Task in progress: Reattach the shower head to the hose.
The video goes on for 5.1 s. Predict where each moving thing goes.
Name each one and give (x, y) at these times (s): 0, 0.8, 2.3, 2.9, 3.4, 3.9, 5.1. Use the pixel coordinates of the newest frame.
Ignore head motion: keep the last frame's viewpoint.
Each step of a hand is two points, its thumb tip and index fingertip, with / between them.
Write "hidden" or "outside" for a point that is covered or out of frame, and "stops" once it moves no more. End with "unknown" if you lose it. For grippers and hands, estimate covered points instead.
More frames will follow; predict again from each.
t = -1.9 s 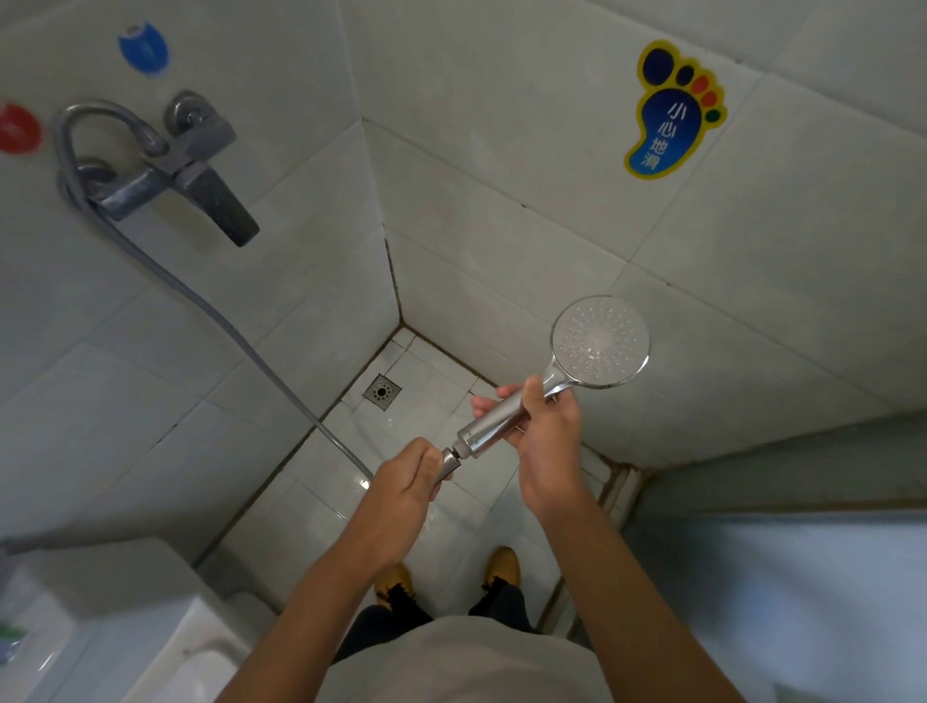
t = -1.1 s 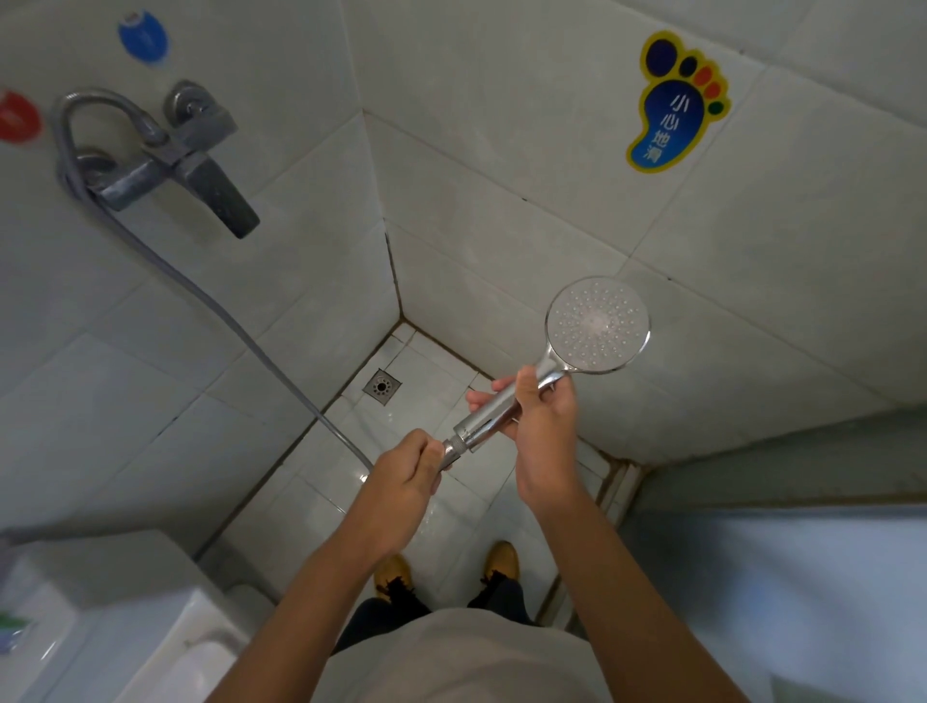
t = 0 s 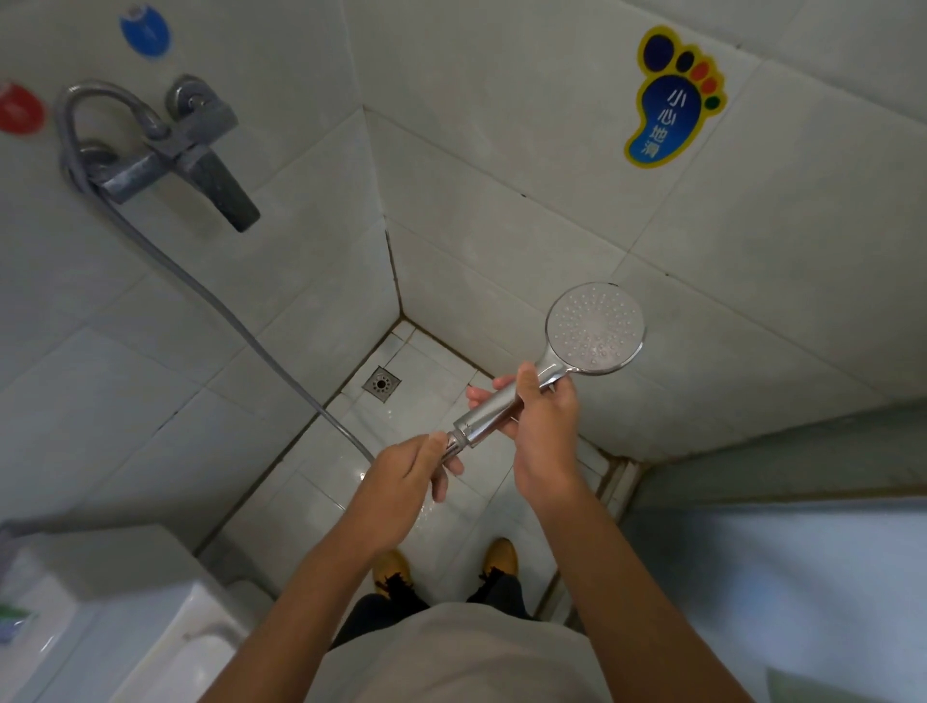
chrome handheld shower head: (559, 361) (563, 361) (539, 353) (547, 349) (520, 352) (596, 341) (598, 335)
left hand: (437, 432)/(462, 465) (453, 433)/(455, 451) (452, 420)/(459, 409) (462, 424)/(465, 407) (460, 406)/(457, 391) (450, 417)/(456, 415) (454, 424)/(456, 424)
right hand: (526, 367)/(522, 365) (530, 365)/(523, 363) (490, 358)/(501, 372) (482, 370)/(515, 374) (457, 380)/(484, 380) (568, 341)/(559, 344) (561, 338)/(556, 332)

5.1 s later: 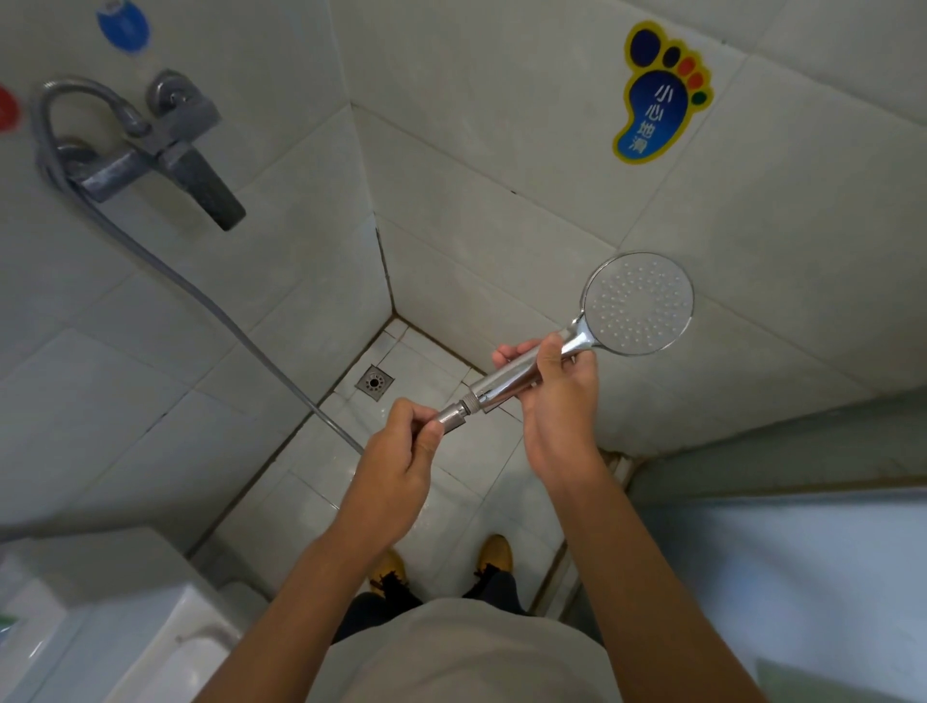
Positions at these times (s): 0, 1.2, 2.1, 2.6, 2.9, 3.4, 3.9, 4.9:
chrome handheld shower head: (587, 332) (584, 343) (577, 347) (570, 351) stops
left hand: (442, 422)/(445, 422) (440, 428)/(441, 422) (450, 426)/(444, 413) (455, 432)/(443, 410) (458, 434)/(445, 406) (438, 405)/(449, 430) (459, 429)/(432, 399) (447, 418)/(443, 413)
right hand: (550, 335)/(545, 329) (546, 343)/(547, 338) (537, 345)/(538, 341) (533, 349)/(531, 348) (532, 345)/(529, 343) stops

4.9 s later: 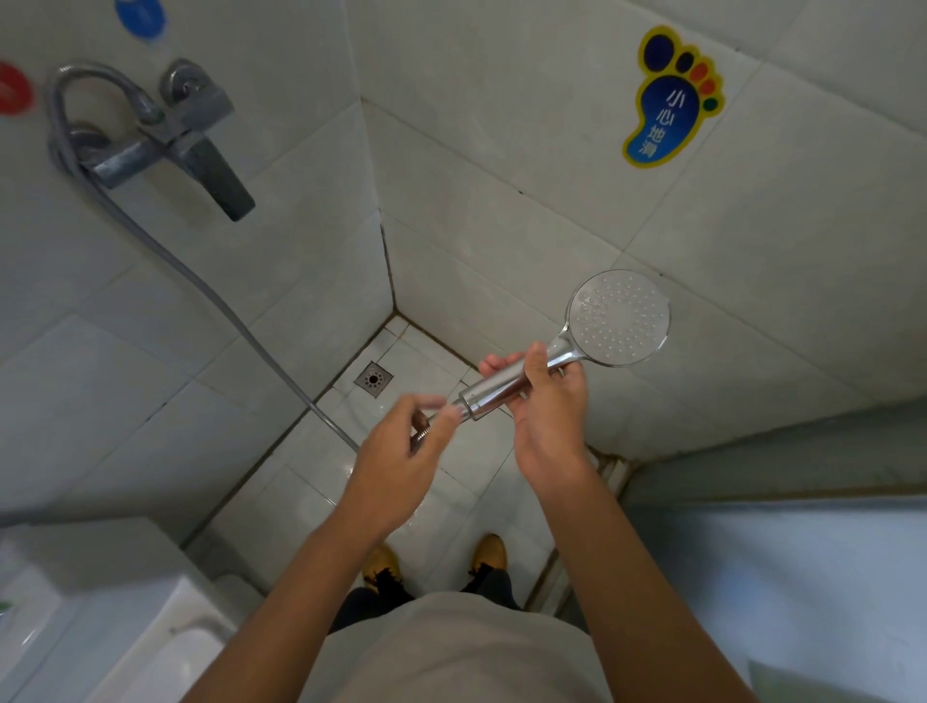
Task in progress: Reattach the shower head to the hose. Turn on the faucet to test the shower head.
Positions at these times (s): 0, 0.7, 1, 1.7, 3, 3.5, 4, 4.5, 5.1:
chrome handheld shower head: (571, 346) (572, 348) (569, 350) (576, 349) (527, 320) (504, 263) (508, 243) (497, 248) (479, 249)
flexible metal shower hose: (235, 320) (229, 325) (231, 325) (223, 325) (285, 381) (245, 346) (239, 339) (241, 339) (249, 345)
left hand: (454, 414)/(450, 408) (454, 419)/(453, 419) (441, 409)/(456, 431) (459, 421)/(469, 453) (376, 378)/(395, 382) (238, 210)/(231, 234) (233, 207)/(240, 237) stops
right hand: (536, 345)/(532, 341) (536, 348)/(535, 343) (534, 351)/(532, 344) (543, 354)/(529, 354) (478, 348)/(496, 373) (467, 285)/(456, 316) (475, 269)/(470, 292) (465, 272)/(466, 294) (459, 285)/(469, 297)

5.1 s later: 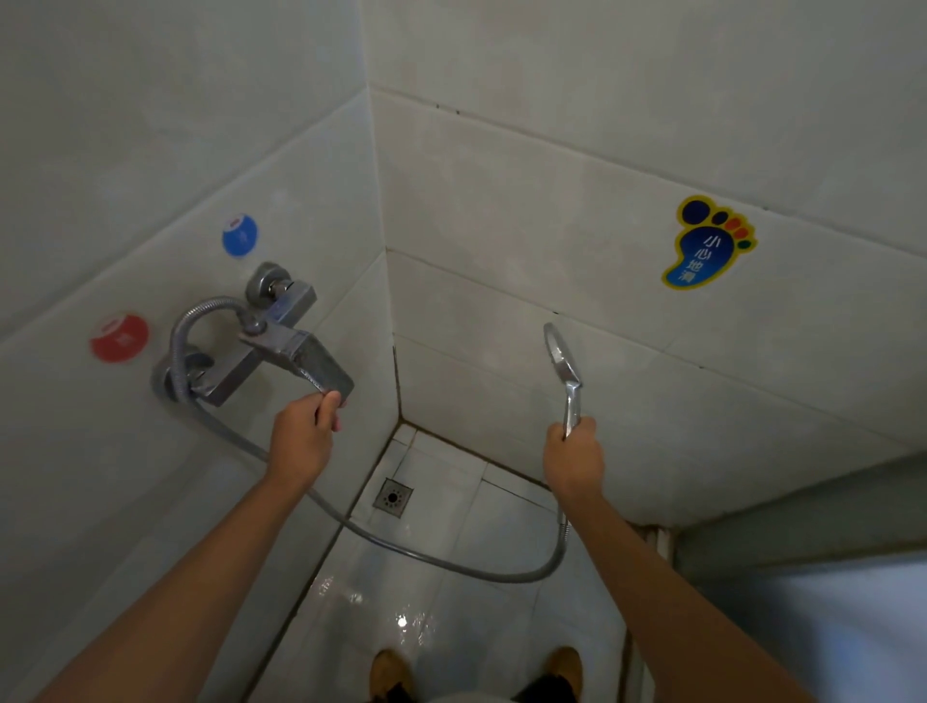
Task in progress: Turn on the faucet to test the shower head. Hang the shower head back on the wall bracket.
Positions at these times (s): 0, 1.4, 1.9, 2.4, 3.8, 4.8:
chrome handheld shower head: (572, 388) (555, 404) (564, 403) (546, 393) outside hidden
flexible metal shower hose: (359, 532) (354, 553) (353, 531) (356, 556) (560, 463) hidden
left hand: (332, 394)/(343, 419) (331, 398)/(339, 418) (322, 398)/(320, 424) (332, 487)/(338, 520) (422, 177)/(406, 171) unknown
right hand: (563, 427)/(570, 434) (536, 441)/(548, 453) (542, 441)/(546, 450) (533, 434)/(541, 441) (430, 80)/(412, 35) unknown

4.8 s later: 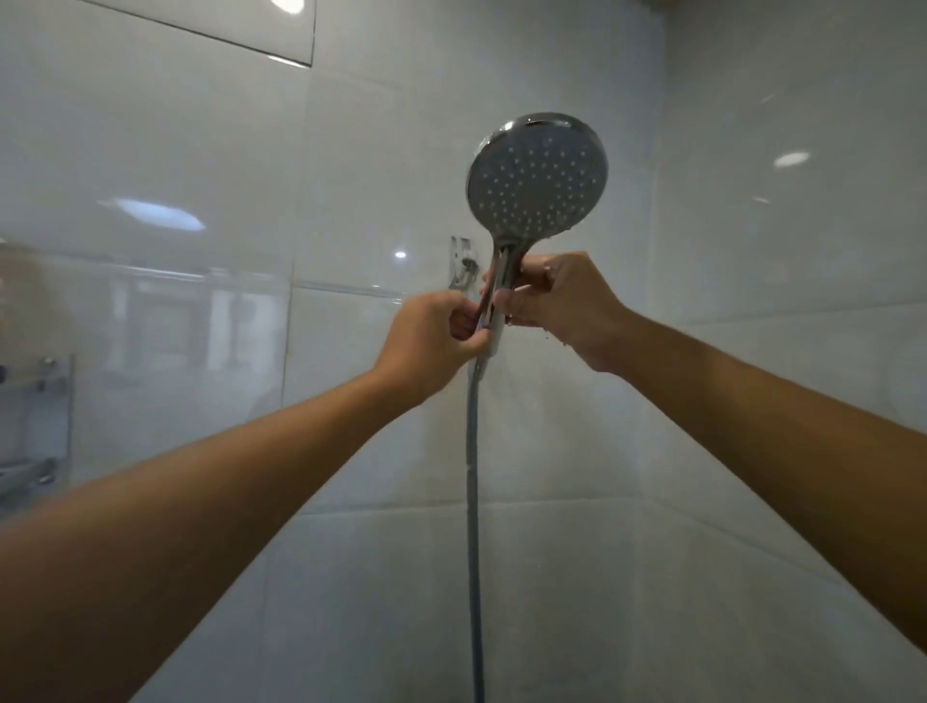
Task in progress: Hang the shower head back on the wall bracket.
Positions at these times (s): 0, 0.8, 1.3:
chrome handheld shower head: (511, 242) (509, 137) (501, 163)
flexible metal shower hose: (474, 565) (470, 437) (459, 437)
left hand: (495, 332)/(489, 324) (482, 218)/(481, 216) (478, 240)/(473, 236)
right hand: (498, 301)/(490, 282) (495, 189)/(492, 179) (489, 212)/(483, 206)

